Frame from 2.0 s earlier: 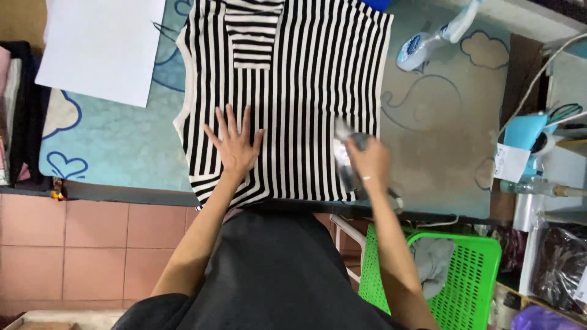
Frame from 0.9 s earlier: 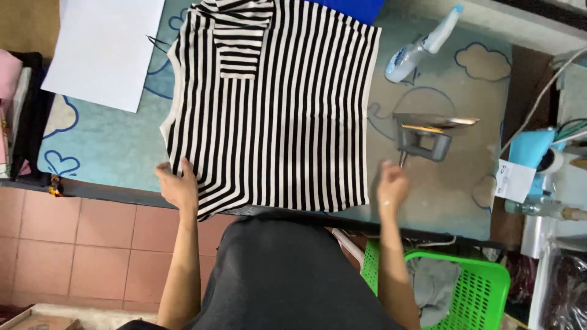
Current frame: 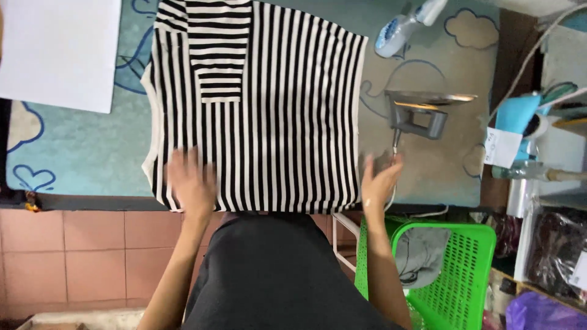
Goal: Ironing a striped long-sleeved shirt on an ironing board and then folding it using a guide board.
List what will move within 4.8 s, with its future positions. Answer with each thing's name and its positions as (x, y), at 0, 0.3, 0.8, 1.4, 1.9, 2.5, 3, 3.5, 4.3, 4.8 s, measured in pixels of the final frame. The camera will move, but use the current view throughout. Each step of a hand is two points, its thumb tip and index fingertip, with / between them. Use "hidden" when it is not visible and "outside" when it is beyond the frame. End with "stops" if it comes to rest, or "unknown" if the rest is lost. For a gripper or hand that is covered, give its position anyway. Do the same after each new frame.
gray electric iron: (422, 112) (421, 103) (319, 109) (322, 52) (252, 58) (196, 59) (240, 137) (335, 117) (455, 94) (437, 114)
left hand: (210, 162)/(193, 146) (268, 143)/(253, 118) (258, 123)/(242, 101) (217, 95)/(216, 86) (122, 13)/(110, 7) (159, 125)/(160, 128) (162, 138)/(144, 128) (288, 130)/(278, 103) (336, 139)/(337, 115) (341, 114)/(340, 103)
right hand: (370, 156)/(398, 155) (423, 113)/(437, 117) (305, 101)/(323, 101) (306, 37)/(328, 37) (233, 50)/(248, 49) (169, 53)/(187, 42) (218, 134)/(238, 124) (328, 97)/(343, 103) (449, 103)/(467, 113) (383, 137)/(394, 135)

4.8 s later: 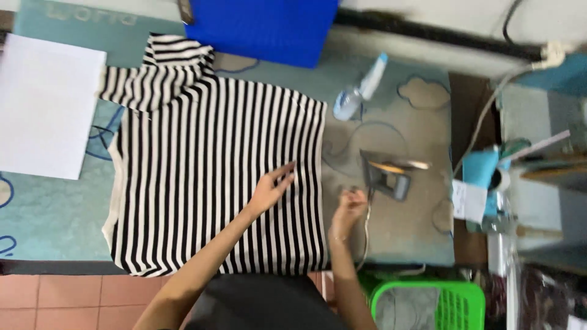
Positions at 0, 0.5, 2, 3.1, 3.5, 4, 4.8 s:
black and white striped long-sleeved shirt: (218, 174) (218, 174) (218, 174) (238, 197) (247, 240) (241, 247) (216, 188)
blue clipboard: (261, 27) (264, 4) (172, 191) (173, 166) stops
left hand: (295, 175)/(296, 163) (185, 13)/(168, 5) (109, 237)/(99, 233) (125, 274)/(116, 275) outside outside/(94, 326) (138, 253)/(131, 251)
right hand: (345, 192)/(357, 190) (316, 43)/(335, 35) (232, 202)/(250, 192) (306, 252)/(334, 248) (303, 258)/(322, 250) (343, 252)/(345, 253) (234, 253)/(232, 248)

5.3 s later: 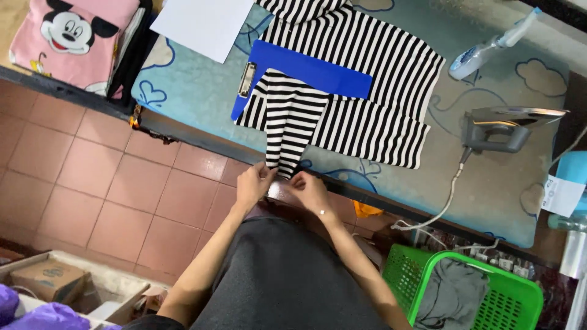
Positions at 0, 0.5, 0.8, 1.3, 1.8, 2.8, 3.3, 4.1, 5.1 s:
black and white striped long-sleeved shirt: (339, 101) (339, 108) (338, 106) (330, 86) (336, 77) (342, 89) (343, 77) (338, 85) (333, 98)
left hand: (277, 171)/(268, 178) (275, 172)/(267, 170) (293, 175)/(286, 175) (302, 142)/(299, 127) (285, 106)/(269, 87) (259, 97)/(267, 97) (289, 93)/(296, 83) (318, 9)/outside (253, 183)/(250, 176)
right hand: (282, 189)/(289, 184) (283, 192)/(282, 180) (276, 203)/(291, 174) (373, 106)/(375, 84) outside (444, 133)/(467, 125) (417, 135)/(434, 123) (404, 45)/(410, 38) (413, 131)/(417, 123)

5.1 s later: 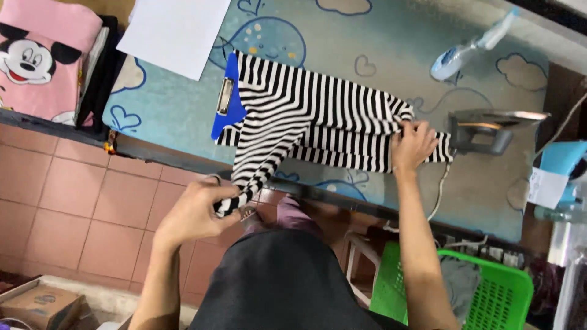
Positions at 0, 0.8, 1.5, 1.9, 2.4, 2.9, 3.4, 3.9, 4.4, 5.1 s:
black and white striped long-sleeved shirt: (316, 115) (307, 127) (303, 125) (318, 118) (323, 108) (324, 115) (332, 106) (318, 114) (322, 112) (324, 130)
left hand: (240, 214)/(235, 208) (272, 236)/(272, 226) (270, 251)/(280, 226) (240, 112)/(266, 78) (228, 95)/(239, 95) (249, 78)/(247, 74) (288, 51)/(312, 79) (310, 95)/(309, 85) (301, 102)/(296, 97) (336, 115)/(346, 95)
right hand: (400, 135)/(404, 128) (282, 228)/(274, 218) (296, 221)/(296, 209) (368, 222)/(360, 210) (432, 148)/(420, 135) (440, 119)/(427, 120) (299, 128)/(309, 99) (406, 109)/(411, 113) (377, 101)/(396, 86) (431, 145)/(441, 139)

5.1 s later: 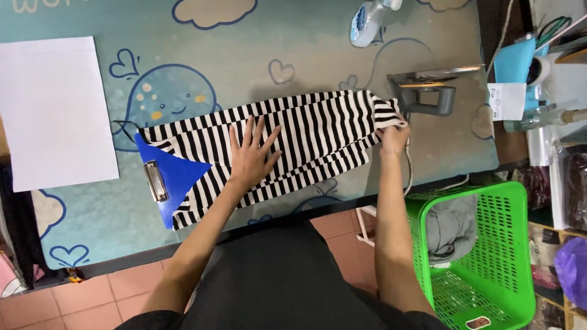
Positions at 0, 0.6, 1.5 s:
black and white striped long-sleeved shirt: (280, 147) (268, 149) (268, 149)
blue clipboard: (174, 178) (174, 178) (159, 170)
left hand: (281, 148)/(281, 125) (313, 155)/(315, 124) (126, 186)/(117, 189)
right hand: (388, 119)/(395, 108) (318, 123)/(330, 104) (320, 123)/(344, 110)

